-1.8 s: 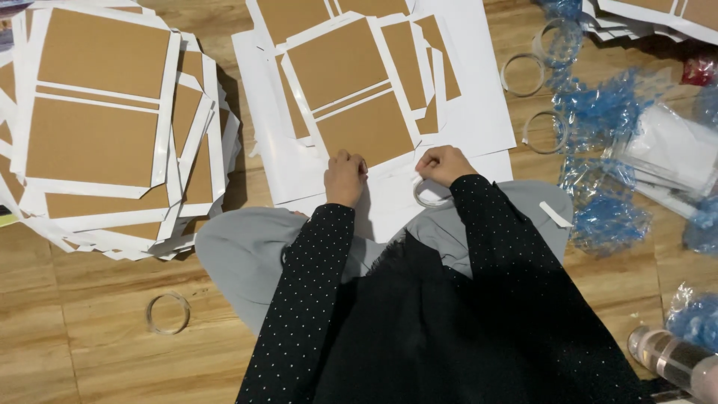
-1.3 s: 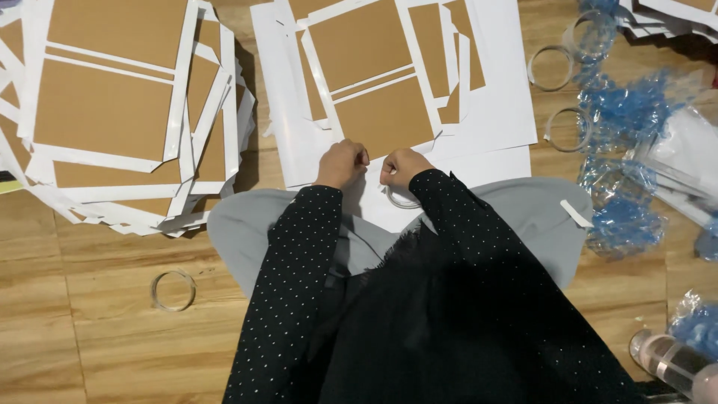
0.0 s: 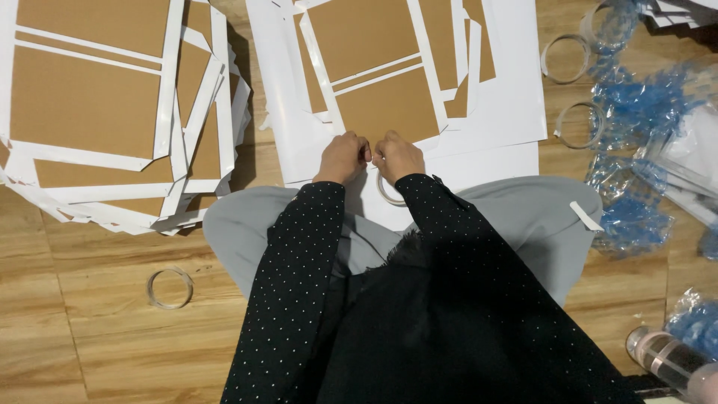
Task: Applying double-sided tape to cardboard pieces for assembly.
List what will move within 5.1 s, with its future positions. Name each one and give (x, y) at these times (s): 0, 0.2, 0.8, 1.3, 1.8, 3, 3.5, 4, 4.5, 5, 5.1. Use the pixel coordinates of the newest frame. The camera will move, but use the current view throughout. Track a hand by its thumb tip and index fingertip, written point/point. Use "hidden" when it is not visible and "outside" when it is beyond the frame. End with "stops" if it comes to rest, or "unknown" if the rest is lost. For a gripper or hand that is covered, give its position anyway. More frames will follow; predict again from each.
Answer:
white double-sided tape roll: (396, 185) (396, 186) (436, 171) (469, 159) (465, 164) (461, 168) (455, 166) (461, 160) (476, 153) (438, 184) (438, 184)
left hand: (364, 166)/(364, 154) (364, 167)/(364, 154) (357, 156)/(363, 145) (359, 156)/(363, 146) (359, 157)/(365, 147) (359, 158)/(363, 147) (365, 154)/(368, 147) (418, 165)/(431, 142) (414, 164)/(428, 144) (349, 135)/(318, 125) (345, 133)/(316, 128)
right hand: (377, 159)/(381, 159) (376, 159)/(379, 159) (379, 158)/(376, 125) (440, 145)/(449, 140) (444, 143)/(445, 140) (445, 142)/(444, 143) (444, 142)/(443, 141) (439, 140)/(443, 142) (466, 96)/(481, 89) (423, 132)/(430, 141) (425, 135)/(434, 140)

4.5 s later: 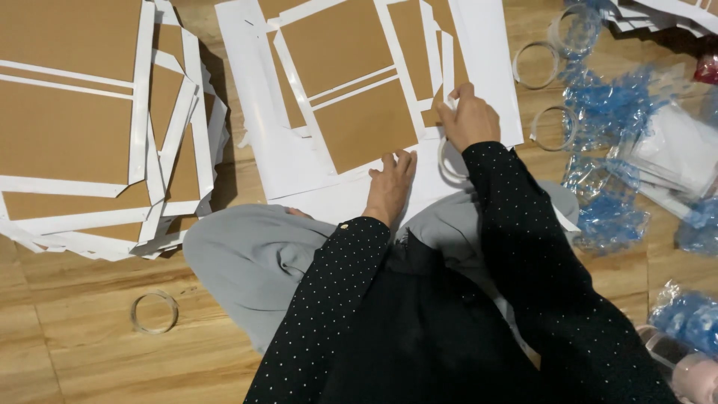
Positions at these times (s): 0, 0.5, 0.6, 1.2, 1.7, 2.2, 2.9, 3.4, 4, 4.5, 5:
brown cardboard panel with white flaps: (352, 88) (352, 90) (352, 92) (259, 52) (96, 94) stops
brown cardboard panel with white flaps: (412, 49) (412, 49) (412, 49) (412, 49) (412, 49) (412, 49) (412, 49) (361, 67) (377, 95) stops
white double-sided tape roll: (459, 160) (423, 192) (423, 192) (423, 192) (423, 192) (423, 192) (423, 192) (423, 192) (423, 192) (377, 185) (371, 192)
left hand: (396, 175)/(410, 156) (331, 150)/(300, 141) (327, 149)/(298, 145) (217, 83)/(180, 52) (25, 127)/outside (311, 144)/(291, 124) (296, 129)/(275, 118) (314, 126)/(289, 111) (316, 150)/(306, 145) (330, 164)/(329, 160) (329, 167)/(327, 162)
right hand: (442, 108)/(457, 100) (403, 145)/(412, 153) (406, 148)/(415, 152) (415, 162)/(425, 157) (413, 163)/(435, 139) (414, 161)/(437, 133) (427, 134)/(438, 118) (434, 106)/(446, 91) (449, 132)/(464, 119) (355, 166)/(358, 168) (342, 165)/(347, 167)

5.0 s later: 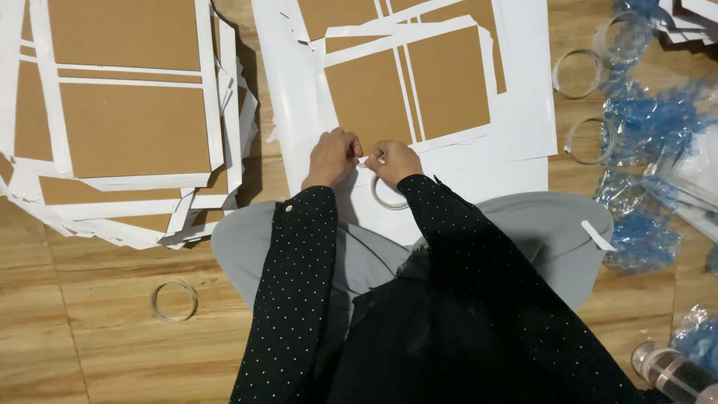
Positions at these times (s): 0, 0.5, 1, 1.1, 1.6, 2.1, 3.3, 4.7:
white double-sided tape roll: (393, 189) (392, 187) (391, 187) (391, 188) (389, 187) (462, 169) (499, 156) (495, 152)
left hand: (356, 162)/(354, 156) (356, 162)/(355, 157) (358, 162)/(356, 157) (357, 163)/(356, 157) (360, 161)/(356, 152) (356, 158)/(356, 141) (360, 160)/(354, 151) (407, 184)/(382, 159)
right hand: (370, 160)/(374, 162) (371, 159)/(373, 160) (371, 159)/(373, 158) (372, 159)/(373, 158) (373, 158)/(375, 157) (432, 153)/(445, 142) (493, 126)/(497, 126) (500, 120)/(497, 126)

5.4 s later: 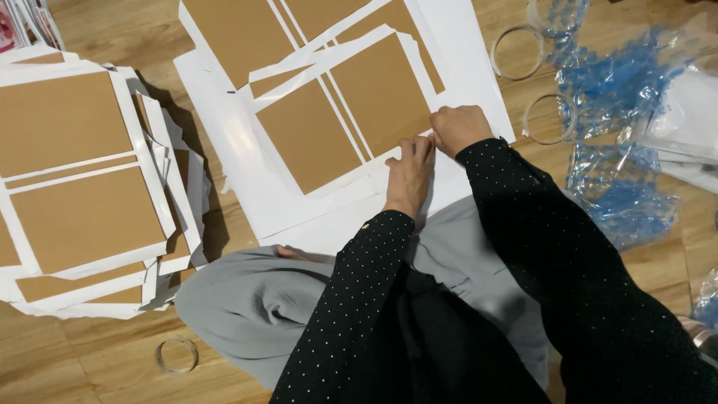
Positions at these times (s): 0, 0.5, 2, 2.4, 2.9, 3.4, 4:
brown cardboard panel with white flaps: (346, 118) (346, 118) (341, 102) (334, 117) stops
white double-sided tape roll: (465, 153) (466, 152) (437, 209) (404, 210) (384, 222) (389, 219) (382, 219)
left hand: (417, 164)/(429, 138) (421, 183)/(423, 148) (335, 157)/(341, 138) (330, 206)/(340, 199) (348, 219)/(347, 206) (329, 212)/(316, 201) (341, 208)/(340, 201)
right hand: (438, 132)/(440, 128) (450, 81)/(461, 96) (420, 176)/(421, 178) (374, 200)/(380, 194) (359, 195)/(362, 195) (361, 201)/(365, 198) (356, 201)/(357, 200)

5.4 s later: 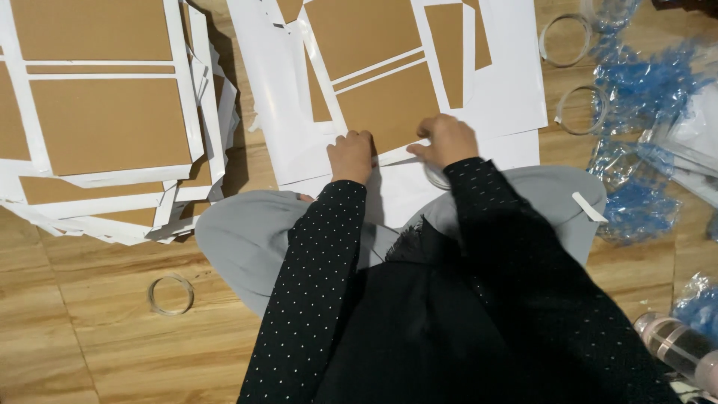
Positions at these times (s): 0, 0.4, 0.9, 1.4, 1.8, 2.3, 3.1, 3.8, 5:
white double-sided tape roll: (443, 173) (470, 160) (468, 164) (468, 165) (468, 165) (466, 166) (503, 123) (457, 184) (457, 184)
left hand: (359, 156)/(365, 142) (360, 160)/(363, 142) (366, 165)/(362, 143) (368, 166)/(362, 144) (369, 164)/(363, 143) (360, 162)/(363, 148) (421, 168)/(434, 141) (378, 144)/(356, 116) (354, 132)/(320, 104)
right hand: (412, 150)/(421, 136) (440, 144)/(447, 139) (444, 143)/(446, 141) (444, 139)/(447, 141) (445, 139)/(448, 142) (446, 139)/(449, 138) (453, 112)/(450, 113) (441, 112)/(450, 134) (424, 157)/(442, 132)

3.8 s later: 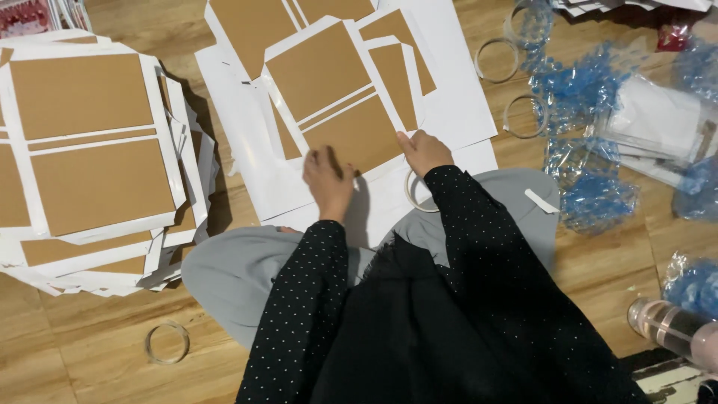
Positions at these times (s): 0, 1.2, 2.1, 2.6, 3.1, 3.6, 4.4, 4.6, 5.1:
brown cardboard panel with white flaps: (337, 108) (332, 111) (348, 121) (337, 125) (356, 113) (352, 110) (343, 112) stops
white double-sided tape roll: (425, 190) (425, 190) (425, 190) (425, 190) (425, 190) (601, 116) (357, 192) (343, 202) (332, 205)
left hand: (347, 169)/(324, 146) (325, 160)/(290, 140) (279, 109)/(298, 68) (310, 171)/(277, 153) (315, 176)/(296, 156) (328, 176)/(332, 157) (310, 178)/(316, 167) (309, 180)/(311, 176) (312, 185)/(313, 172)
right hand: (396, 132)/(411, 151) (388, 173)/(403, 150) (405, 155)/(410, 141) (404, 155)/(427, 136) (400, 156)/(408, 142) (686, 89)/(645, 48) (339, 180)/(339, 173) (326, 183)/(327, 182) (321, 183)/(322, 183)

